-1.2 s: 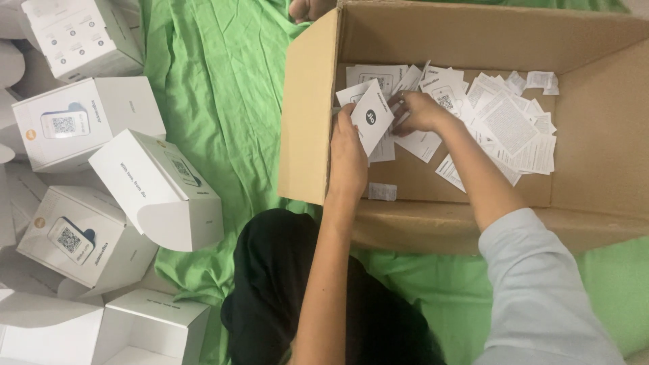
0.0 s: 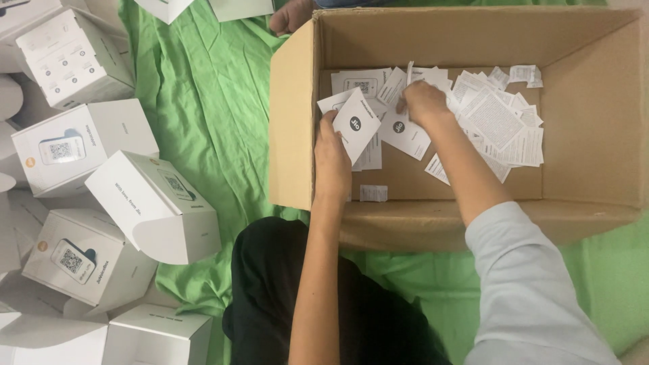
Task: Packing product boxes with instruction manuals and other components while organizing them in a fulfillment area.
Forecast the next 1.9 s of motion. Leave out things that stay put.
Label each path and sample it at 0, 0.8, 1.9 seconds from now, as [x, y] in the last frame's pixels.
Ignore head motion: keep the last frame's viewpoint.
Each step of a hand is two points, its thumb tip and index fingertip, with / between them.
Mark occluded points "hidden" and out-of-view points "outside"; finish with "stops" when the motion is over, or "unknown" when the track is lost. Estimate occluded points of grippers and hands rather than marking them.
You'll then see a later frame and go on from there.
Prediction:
white manual with QR code: [437, 83] [437, 83] [402, 87]
left hand: [337, 134]/[333, 111] [330, 127]/[325, 104] [331, 126]/[315, 101]
right hand: [412, 117]/[400, 111] [337, 157]/[335, 113] [399, 111]/[393, 101]

